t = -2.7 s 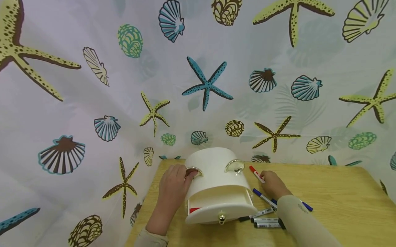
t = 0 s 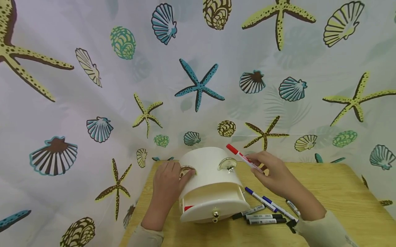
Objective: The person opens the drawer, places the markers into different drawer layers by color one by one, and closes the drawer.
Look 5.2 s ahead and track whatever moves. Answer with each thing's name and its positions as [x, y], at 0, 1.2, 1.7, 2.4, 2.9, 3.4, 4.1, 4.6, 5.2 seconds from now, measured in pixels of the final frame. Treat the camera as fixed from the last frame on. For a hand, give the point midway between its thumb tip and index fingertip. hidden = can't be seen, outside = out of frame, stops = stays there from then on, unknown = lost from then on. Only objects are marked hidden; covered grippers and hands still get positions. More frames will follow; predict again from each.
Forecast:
red-capped marker: [244, 158] [213, 196] [213, 196] [213, 196] [213, 196] [213, 196] [213, 196] hidden hidden
white arched drawer with gold knob: [215, 207] [215, 207] [215, 207] [215, 207] [215, 207] [215, 206] [213, 198] [212, 194] [212, 193]
right hand: [247, 162] [229, 181] [231, 197] [218, 222] [214, 218] [211, 214] [209, 205] [208, 200] [208, 198]

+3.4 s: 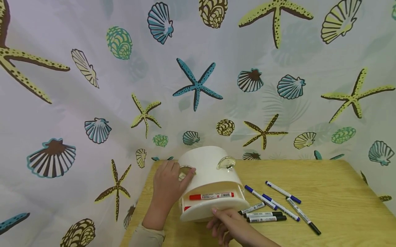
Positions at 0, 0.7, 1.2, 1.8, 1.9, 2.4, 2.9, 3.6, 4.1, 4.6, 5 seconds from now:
white arched drawer with gold knob: [214, 206] [212, 197] [211, 193] stops
right hand: [210, 213] [208, 204] [207, 200] [207, 197] [207, 197] [209, 206] [212, 210] [210, 209] [210, 210] [210, 212] [211, 214]

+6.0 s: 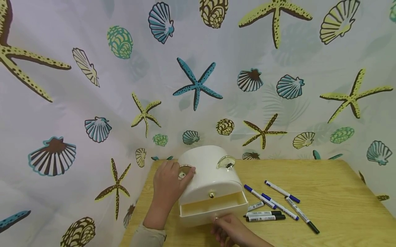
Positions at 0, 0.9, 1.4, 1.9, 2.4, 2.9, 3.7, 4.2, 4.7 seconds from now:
blue-capped marker: [280, 207] [280, 207] [280, 207] [272, 200] [274, 201] [275, 202] [277, 196] [271, 188] [265, 181]
right hand: [213, 221] [247, 210] [264, 194] [269, 195] [270, 197] [270, 199] [270, 191] [264, 185] [256, 179]

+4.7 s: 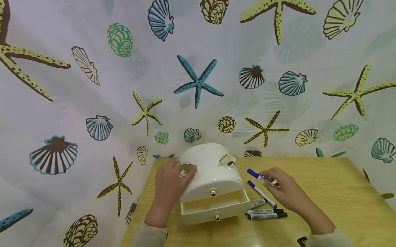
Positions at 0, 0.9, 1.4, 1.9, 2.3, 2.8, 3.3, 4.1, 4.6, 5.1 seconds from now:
blue-capped marker: [266, 180] [245, 187] [235, 195] [225, 200] [217, 202] hidden hidden hidden hidden hidden
right hand: [258, 177] [239, 185] [228, 192] [222, 196] [221, 196] [238, 190] [255, 182] [258, 184] [257, 187] [257, 188]

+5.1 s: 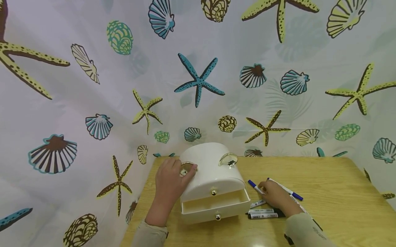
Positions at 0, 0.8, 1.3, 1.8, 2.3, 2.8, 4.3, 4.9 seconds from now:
blue-capped marker: [262, 193] [264, 191] [265, 187] [264, 182] [260, 177] [257, 175] [222, 198] [215, 207]
right hand: [258, 188] [259, 186] [260, 183] [258, 179] [257, 175] [253, 173] [222, 194] [223, 193]

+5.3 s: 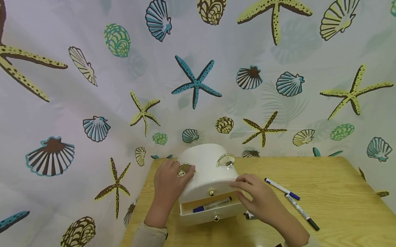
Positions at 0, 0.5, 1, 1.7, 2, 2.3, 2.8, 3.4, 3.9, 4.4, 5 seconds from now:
blue-capped marker: [282, 189] [282, 189] [282, 189] [282, 189] [282, 189] [282, 189] [276, 187] stops
right hand: [233, 187] [247, 177] [256, 173] [265, 176] [267, 175] [268, 178] [271, 180] stops

